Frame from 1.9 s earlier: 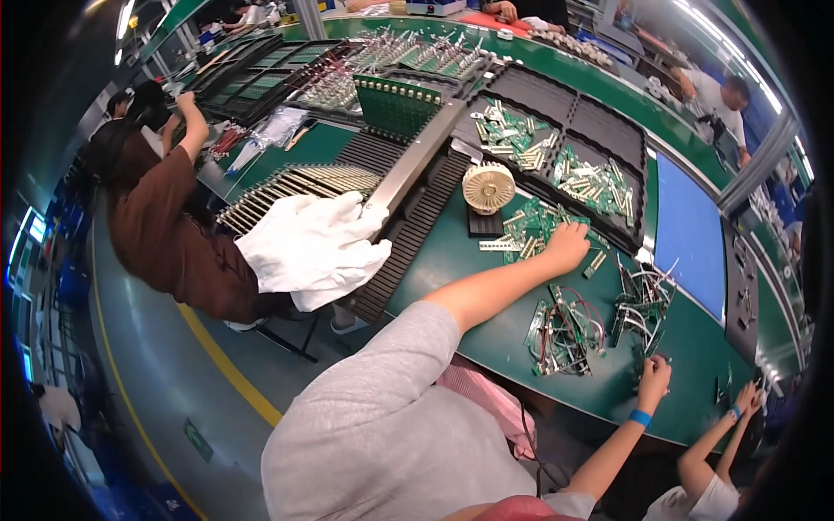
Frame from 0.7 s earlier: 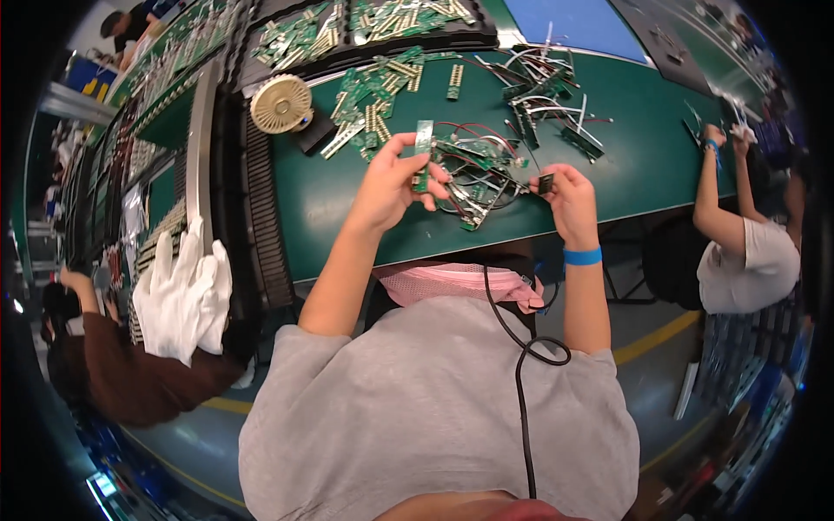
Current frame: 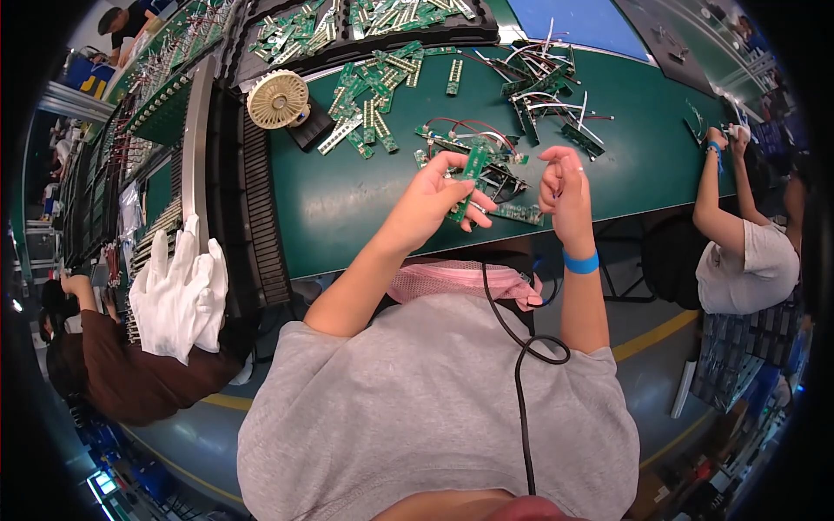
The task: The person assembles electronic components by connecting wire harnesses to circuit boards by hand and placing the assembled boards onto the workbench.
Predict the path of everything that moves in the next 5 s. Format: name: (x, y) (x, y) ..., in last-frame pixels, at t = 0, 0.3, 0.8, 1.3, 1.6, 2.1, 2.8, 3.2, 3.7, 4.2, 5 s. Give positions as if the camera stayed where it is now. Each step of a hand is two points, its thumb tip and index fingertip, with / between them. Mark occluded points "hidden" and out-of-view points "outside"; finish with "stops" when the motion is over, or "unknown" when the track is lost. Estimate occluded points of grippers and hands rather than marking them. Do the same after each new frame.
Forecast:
narrow green circuit board: (469, 180) (489, 179) (490, 186) (437, 158) (456, 191) hidden hidden hidden hidden hidden hidden
green circuit board with wire harness: (517, 214) (521, 227) (506, 240) (489, 252) (478, 259) hidden hidden hidden (494, 281) (492, 271) hidden
left hand: (470, 180)/(474, 165) (493, 187)/(492, 176) (496, 200)/(490, 171) (447, 157)/(428, 120) (459, 183)/(439, 177) (492, 222)/(500, 214) (483, 217)/(482, 194) (496, 245)/(507, 216) (494, 259)/(472, 247) (489, 250)/(492, 221) (514, 266)/(505, 259)
right hand: (567, 156)/(543, 159) (560, 164)/(532, 164) (525, 180)/(507, 189) (493, 198)/(478, 195) (496, 201)/(476, 213) (507, 199)/(499, 212) (505, 193)/(500, 214) (507, 223)/(515, 241) (493, 239)/(505, 250) (496, 208)/(494, 228) (528, 189)/(489, 206)

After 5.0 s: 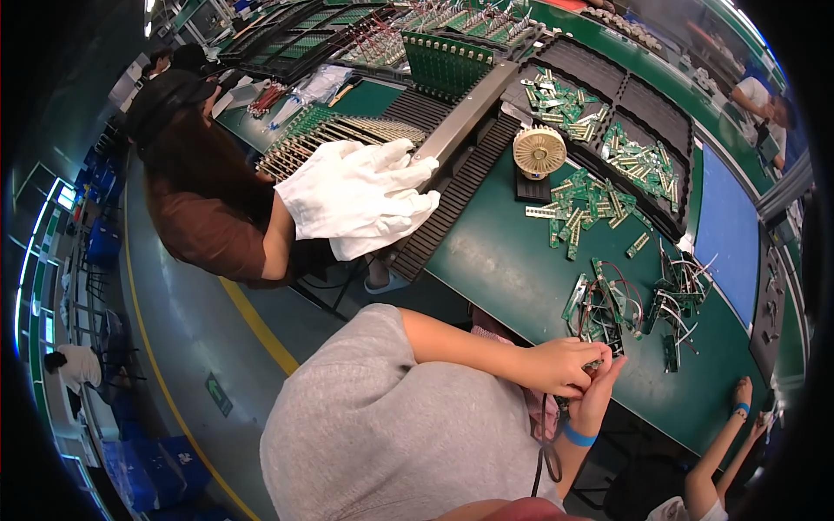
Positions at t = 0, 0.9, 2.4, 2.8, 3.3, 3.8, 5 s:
green circuit board with wire harness: hidden hidden (570, 400) (570, 378) (562, 388) hidden (567, 394)
left hand: (578, 396)/(578, 387) (600, 349)/(592, 344) (584, 330)/(595, 326) (582, 317)/(583, 316) (579, 317)/(579, 323) (579, 321)/(581, 325) (581, 324)/(583, 328)
right hand: (627, 355)/(595, 346) (600, 352)/(602, 352) (596, 359)/(598, 350) (590, 356)/(588, 358) (586, 359)/(586, 361) (588, 364)/(589, 367) (590, 367)/(590, 371)

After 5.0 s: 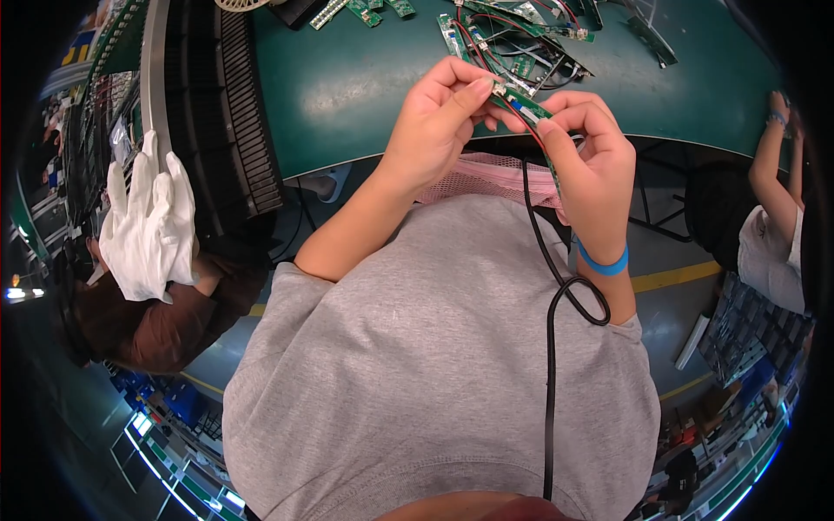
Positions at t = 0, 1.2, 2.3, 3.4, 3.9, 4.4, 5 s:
narrow green circuit board: (519, 104) (506, 106) (511, 21) hidden hidden hidden hidden
green circuit board with wire harness: (553, 172) (543, 169) (564, 115) (564, 115) hidden hidden hidden
narrow green circuit board: hidden hidden outside (554, 7) (504, 36) (515, 57) (527, 76)
green circuit board with wire harness: (652, 40) (652, 40) hidden (609, 123) (565, 116) (550, 109) (553, 134)
left hand: (479, 79)/(490, 81) (509, 118)/(513, 107) outside (520, 11)/(552, 7) (527, 61)/(519, 66) (515, 85)/(535, 49) (523, 108)/(539, 64)
right hand: (547, 126)/(554, 130) (534, 123)/(541, 125) (632, 16)/(651, 32) (665, 71)/(631, 55) (589, 91)/(567, 67) (547, 87)/(545, 79) (551, 91)/(556, 97)

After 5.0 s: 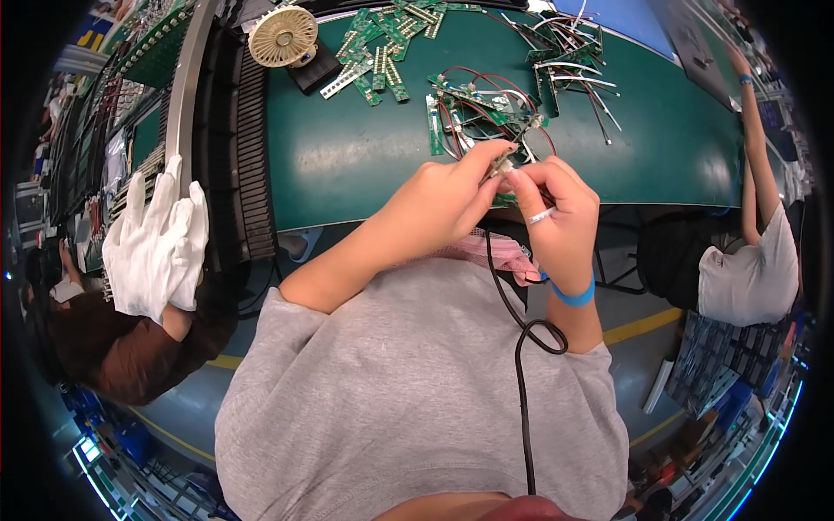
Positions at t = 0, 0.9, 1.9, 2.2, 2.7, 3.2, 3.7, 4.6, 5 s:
narrow green circuit board: (498, 165) (478, 229) (497, 197) (501, 197) (500, 199) (495, 199) (489, 191) (484, 134) (507, 142)
green circuit board with wire harness: (514, 207) (515, 230) (517, 240) (514, 241) (509, 244) (507, 242) (510, 233) (511, 154) (543, 141)
wired pair of green circuit boards: hidden hidden hidden hidden hidden hidden hidden (488, 95) (499, 79)
left hand: (492, 187)/(506, 153) (489, 233)/(492, 205) (490, 179)/(482, 166) (491, 180)/(485, 167) (487, 177)/(482, 172) (483, 181)/(478, 173) (492, 200)/(476, 175) (480, 98)/(477, 47) (488, 90)/(484, 75)
right hand: (513, 174)/(517, 179) (568, 180)/(545, 171) (515, 209)/(514, 209) (516, 203)/(516, 205) (516, 201)/(513, 207) (511, 203)/(509, 207) (507, 200)/(506, 204) (501, 161)/(525, 111) (535, 155)/(539, 144)

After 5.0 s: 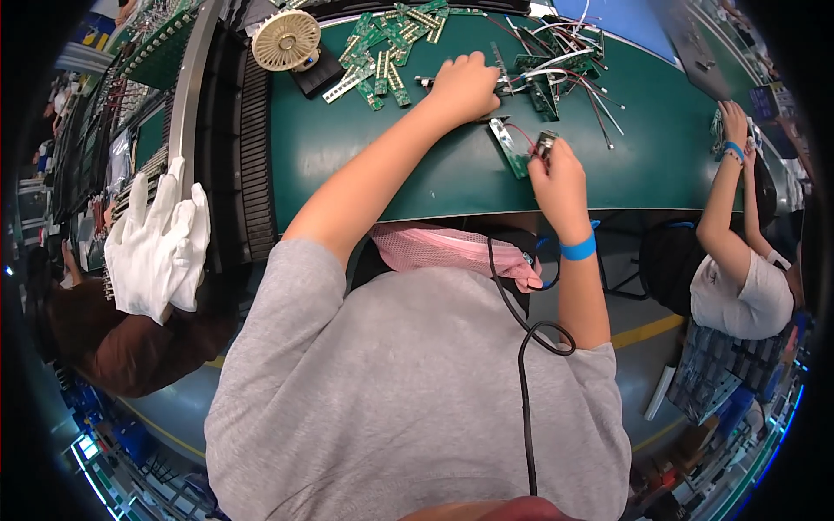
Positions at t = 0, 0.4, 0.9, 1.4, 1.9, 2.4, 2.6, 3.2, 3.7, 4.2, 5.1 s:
narrow green circuit board: (508, 147) (558, 176) hidden hidden hidden hidden hidden hidden hidden hidden hidden
green circuit board with wire harness: (545, 146) (590, 138) (673, 155) hidden hidden hidden hidden hidden hidden hidden hidden
wired pair of green circuit boards: (500, 83) (471, 78) (698, 105) (671, 130) hidden hidden hidden hidden hidden hidden hidden
narrow green circuit board: hidden hidden hidden hidden hidden (437, 33) (473, 89) (493, 117) (488, 113) (480, 119) (507, 97)
green circuit board with wire harness: hidden hidden hidden hidden (571, 44) (619, 75) (581, 119) (536, 149) (529, 141) (514, 156) (514, 153)
left hand: (490, 95)/(486, 79) (487, 46)/(480, 47) (710, 118)/(687, 103) (569, 30)/(553, 17) (424, 45)/(416, 33) (431, 12)/(432, 17) (476, 63)/(482, 72) (498, 103)/(510, 90) (495, 102)/(501, 84) (487, 92)/(494, 76) (497, 110)/(506, 83)
right hand: (536, 159)/(540, 149) (575, 141)/(565, 131) (703, 133)/(699, 115) (684, 97)/(704, 108) (574, 47)/(584, 43) (644, 58)/(638, 54) (606, 109)/(609, 108) (561, 124)/(561, 105) (581, 109)/(551, 91) (585, 102)/(566, 84) (522, 106)/(523, 107)

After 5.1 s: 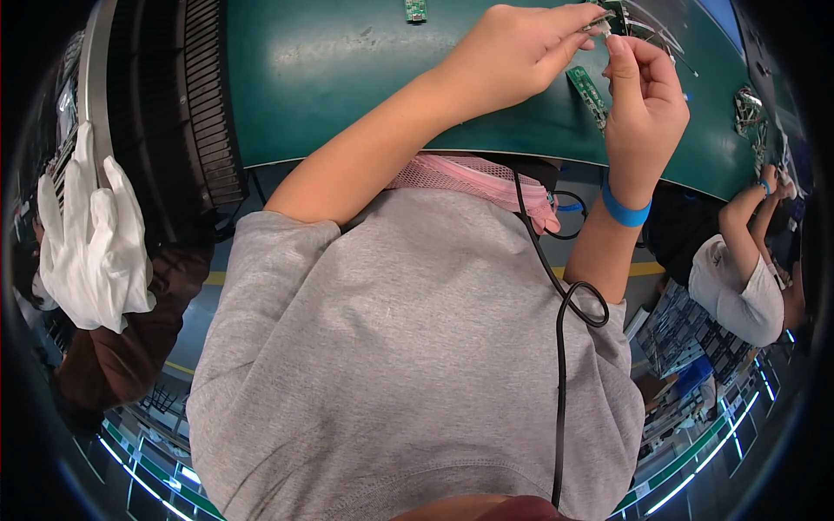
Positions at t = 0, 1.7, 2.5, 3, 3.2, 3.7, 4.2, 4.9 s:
narrow green circuit board: (597, 23) (547, 68) (538, 58) (536, 52) (536, 55) (538, 55) (552, 64) (585, 66)
green circuit board with wire harness: (588, 96) (598, 127) (583, 93) (581, 91) (582, 89) (581, 85) (584, 121) (580, 134)
left hand: (578, 34)/(600, 5) (570, 54)/(568, 27) (569, 39)/(567, 17) (564, 34)/(561, 11) (565, 35)/(564, 13) (566, 38)/(564, 14) (577, 44)/(577, 29) (589, 37)/(583, 29)
right hand: (617, 44)/(612, 43) (681, 177)/(689, 164) (614, 137)/(602, 106) (607, 139)/(597, 111) (601, 127)/(596, 109) (602, 143)/(584, 112) (625, 118)/(612, 109) (614, 92)/(596, 94)

